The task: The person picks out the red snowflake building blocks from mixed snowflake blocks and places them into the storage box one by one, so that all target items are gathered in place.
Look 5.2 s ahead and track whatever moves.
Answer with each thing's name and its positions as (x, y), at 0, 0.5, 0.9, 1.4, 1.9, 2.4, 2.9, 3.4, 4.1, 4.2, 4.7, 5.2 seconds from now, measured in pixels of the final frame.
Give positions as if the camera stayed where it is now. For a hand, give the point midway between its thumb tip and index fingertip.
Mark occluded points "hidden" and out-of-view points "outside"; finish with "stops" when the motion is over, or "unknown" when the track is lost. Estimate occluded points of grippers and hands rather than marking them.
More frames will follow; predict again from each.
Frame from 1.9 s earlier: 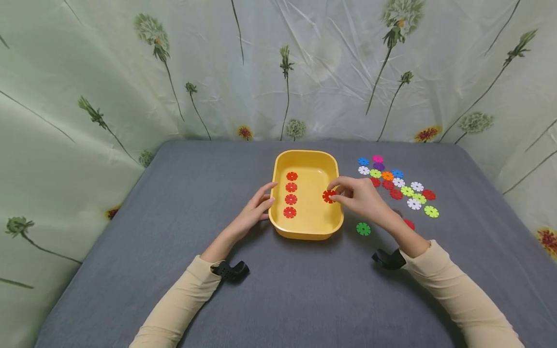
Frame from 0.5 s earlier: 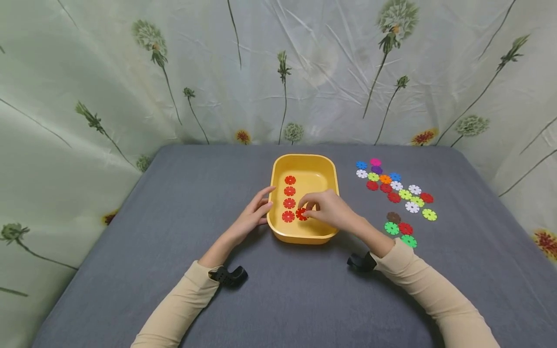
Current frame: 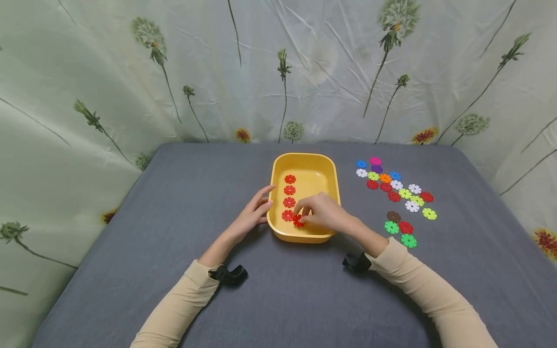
red snowflake block: (298, 221) (294, 226) (290, 228) stops
right hand: (294, 220) (289, 226) (286, 227) (287, 231) (287, 229) (299, 217) (316, 210) (335, 206) (363, 208) (366, 208) (382, 211) (397, 215)

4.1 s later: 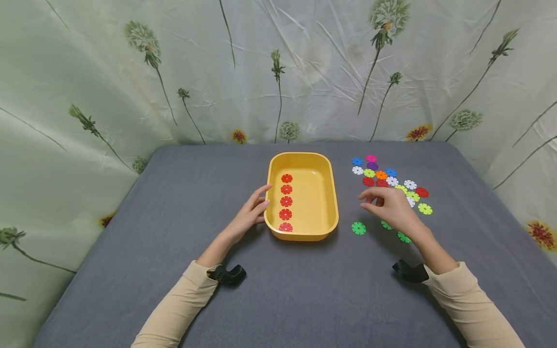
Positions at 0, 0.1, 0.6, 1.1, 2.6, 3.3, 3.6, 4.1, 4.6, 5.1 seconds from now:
red snowflake block: (401, 223) (401, 223) (401, 223) (401, 223) (403, 220) (401, 219) (399, 217) (391, 211) (383, 204) (367, 195)
right hand: (359, 205) (362, 205) (378, 207) (393, 211) (402, 223) (401, 219) (400, 216) (392, 210) (382, 204) (366, 194)

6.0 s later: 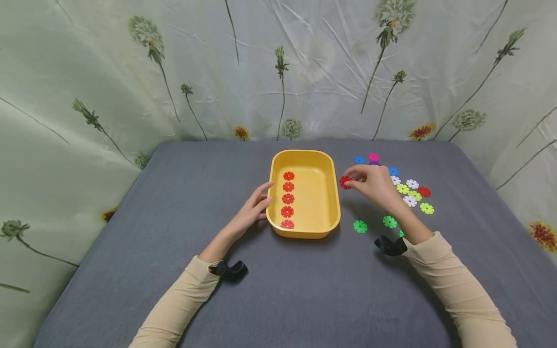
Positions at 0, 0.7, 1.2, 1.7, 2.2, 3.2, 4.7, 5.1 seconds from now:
red snowflake block: (346, 182) (327, 174) (321, 172) (313, 169) (310, 172) stops
right hand: (342, 181) (325, 171) (317, 170) (308, 168) (306, 170) (304, 171) (307, 168) (311, 163)

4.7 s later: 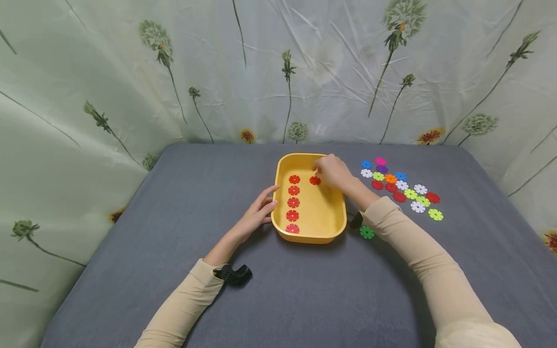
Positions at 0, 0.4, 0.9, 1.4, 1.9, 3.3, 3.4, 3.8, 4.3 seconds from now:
right hand: (313, 172) (318, 166) (327, 162) (346, 160) (364, 162) (380, 183) stops

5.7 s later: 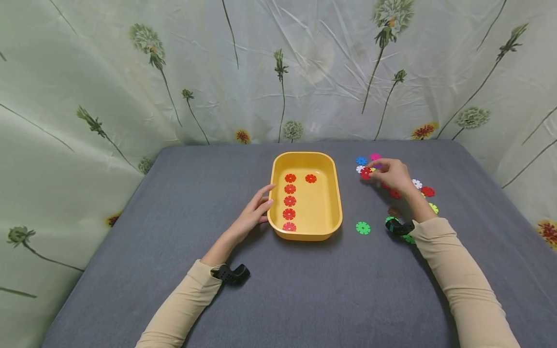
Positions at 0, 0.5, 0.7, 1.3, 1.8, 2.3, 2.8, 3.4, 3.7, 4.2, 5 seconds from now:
red snowflake block: (366, 174) (360, 169) (357, 168) (349, 166) (343, 167) (333, 168) (325, 170) (316, 175) (314, 177) (311, 181) (311, 188)
right hand: (369, 172) (362, 167) (359, 166) (351, 164) (345, 165) (335, 166) (326, 167) (317, 172) (314, 174) (309, 179) (310, 183)

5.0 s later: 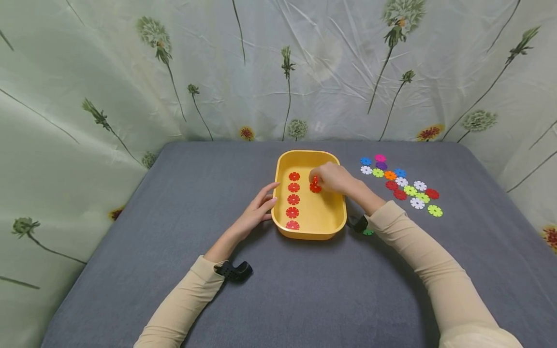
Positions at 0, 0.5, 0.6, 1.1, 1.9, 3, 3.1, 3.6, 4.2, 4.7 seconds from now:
right hand: (314, 182) (314, 182) (314, 182) (314, 181) (315, 173) (333, 166) (335, 167) (345, 167) (362, 167) (373, 167)

